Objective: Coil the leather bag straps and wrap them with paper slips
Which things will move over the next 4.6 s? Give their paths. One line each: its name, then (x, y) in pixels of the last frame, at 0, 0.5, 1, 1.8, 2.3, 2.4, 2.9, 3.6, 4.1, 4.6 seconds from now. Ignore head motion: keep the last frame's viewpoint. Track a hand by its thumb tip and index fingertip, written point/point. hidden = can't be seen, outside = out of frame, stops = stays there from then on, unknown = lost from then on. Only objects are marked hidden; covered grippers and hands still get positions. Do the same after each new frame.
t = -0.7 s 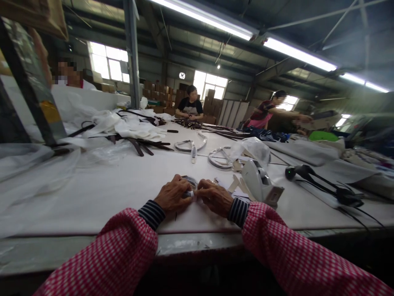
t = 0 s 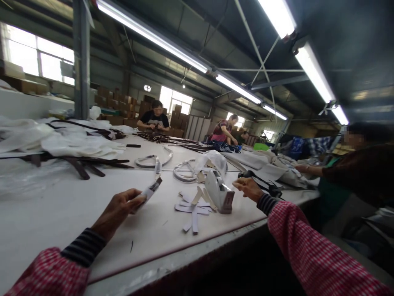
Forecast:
coiled strap in plastic sleeve: (147, 195) (150, 200) (150, 198) (144, 195) (148, 193) (147, 193) (149, 192) (142, 206) stops
left hand: (149, 194)/(147, 200) (153, 198)/(150, 205) (153, 196)/(150, 203) (146, 191)/(145, 198) (149, 194)/(146, 200) (149, 194)/(147, 200) (149, 194)/(147, 200) (142, 191)/(147, 198) stops
right hand: (231, 185)/(231, 187) (231, 188)/(232, 191) (234, 193)/(236, 195) (234, 198)/(239, 204) (151, 193)/(159, 200) (150, 191)/(158, 198) (150, 192)/(159, 198) (144, 188)/(155, 196) (146, 195)/(154, 199) (151, 194)/(142, 194)

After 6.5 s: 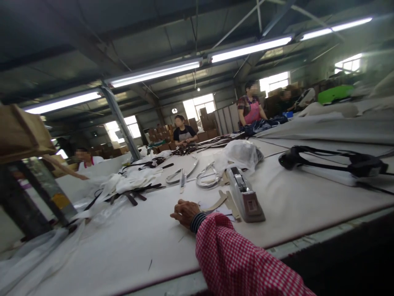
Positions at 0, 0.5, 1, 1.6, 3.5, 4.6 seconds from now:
sleeved strap with metal clasps: (183, 174) (183, 174) (183, 174) (183, 174) (210, 216) (194, 197)
right hand: (171, 215)/(176, 215) (174, 216)/(180, 220) (176, 219)/(178, 221) (177, 220)/(177, 220) (210, 244)/(210, 249) unknown

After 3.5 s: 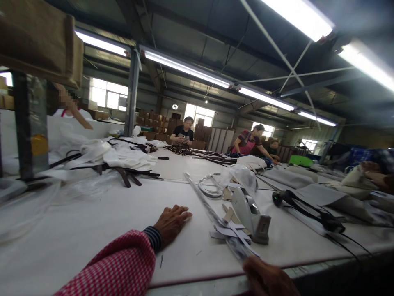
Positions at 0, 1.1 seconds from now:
sleeved strap with metal clasps: (220, 225) (201, 201)
left hand: (184, 221)/(193, 217) (180, 203)/(181, 186)

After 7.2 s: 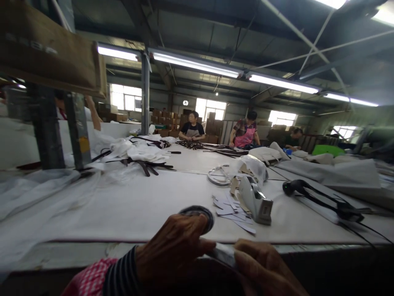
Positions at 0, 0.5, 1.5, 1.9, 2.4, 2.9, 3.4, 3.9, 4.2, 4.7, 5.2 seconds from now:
sleeved strap with metal clasps: (199, 220) (209, 227) (191, 183) (184, 229) (174, 225) (169, 222) (166, 214) (163, 216) (162, 210) (170, 208) (187, 198)
left hand: (216, 245)/(209, 244) (206, 208)/(219, 242) (203, 197)/(200, 199) (195, 252)/(187, 245) (174, 216)/(172, 241) (161, 201)/(166, 232) (165, 208)/(170, 211) (157, 226)/(162, 222) (160, 218)/(166, 212) (167, 217)/(167, 219) (185, 192)/(187, 195)
right hand: (235, 243)/(234, 264) (223, 225)/(217, 213) (193, 222)/(176, 242) (198, 260)/(196, 245) (194, 218)/(180, 231) (177, 237)/(179, 218) (179, 213)/(177, 215) (171, 226)/(168, 210) (166, 220)/(169, 213) (200, 211)/(198, 204) (242, 224)/(241, 228)

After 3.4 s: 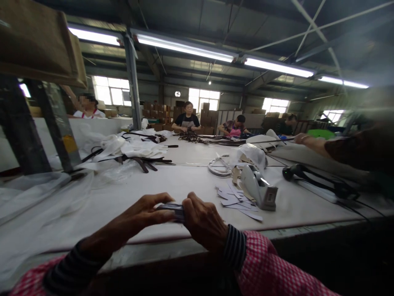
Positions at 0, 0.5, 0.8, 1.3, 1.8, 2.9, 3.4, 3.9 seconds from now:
sleeved strap with metal clasps: (172, 212) (167, 213) (166, 207) (174, 205) (191, 193) (194, 197) (178, 195) (179, 207)
white paper slip: hidden hidden hidden hidden hidden (202, 199) (188, 202) hidden
left hand: (171, 207)/(177, 209) (163, 225)/(168, 220) (165, 216)/(170, 209) (173, 214)/(172, 215) (190, 187)/(191, 190) (193, 189)/(196, 193) (182, 186)/(182, 195) (180, 216)/(181, 218)
right hand: (185, 210)/(184, 212) (177, 222)/(172, 206) (171, 216)/(174, 209) (206, 205)/(203, 198) (248, 213)/(247, 217) (209, 205)/(207, 206) (197, 208)/(188, 208) (181, 215)/(181, 216)

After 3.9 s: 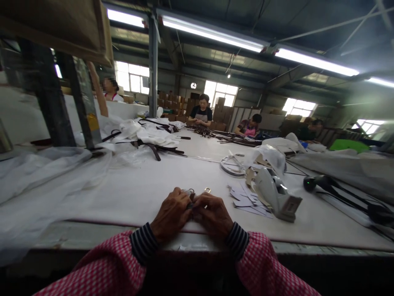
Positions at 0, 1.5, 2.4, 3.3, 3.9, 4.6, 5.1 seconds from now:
sleeved strap with metal clasps: (191, 200) (185, 205) (186, 202) (184, 202) (186, 197) (187, 201) (188, 201)
left hand: (192, 209)/(192, 211) (187, 191)/(188, 200) (187, 209)/(188, 193) (189, 210)/(191, 207) (189, 208)/(190, 209) (185, 211)/(188, 208) (187, 212)/(186, 211)
right hand: (194, 209)/(194, 210) (189, 201)/(193, 204) (189, 203)/(191, 199) (189, 203)/(187, 205) (190, 206)/(187, 206) (196, 218)/(187, 208) (196, 218)/(187, 208)

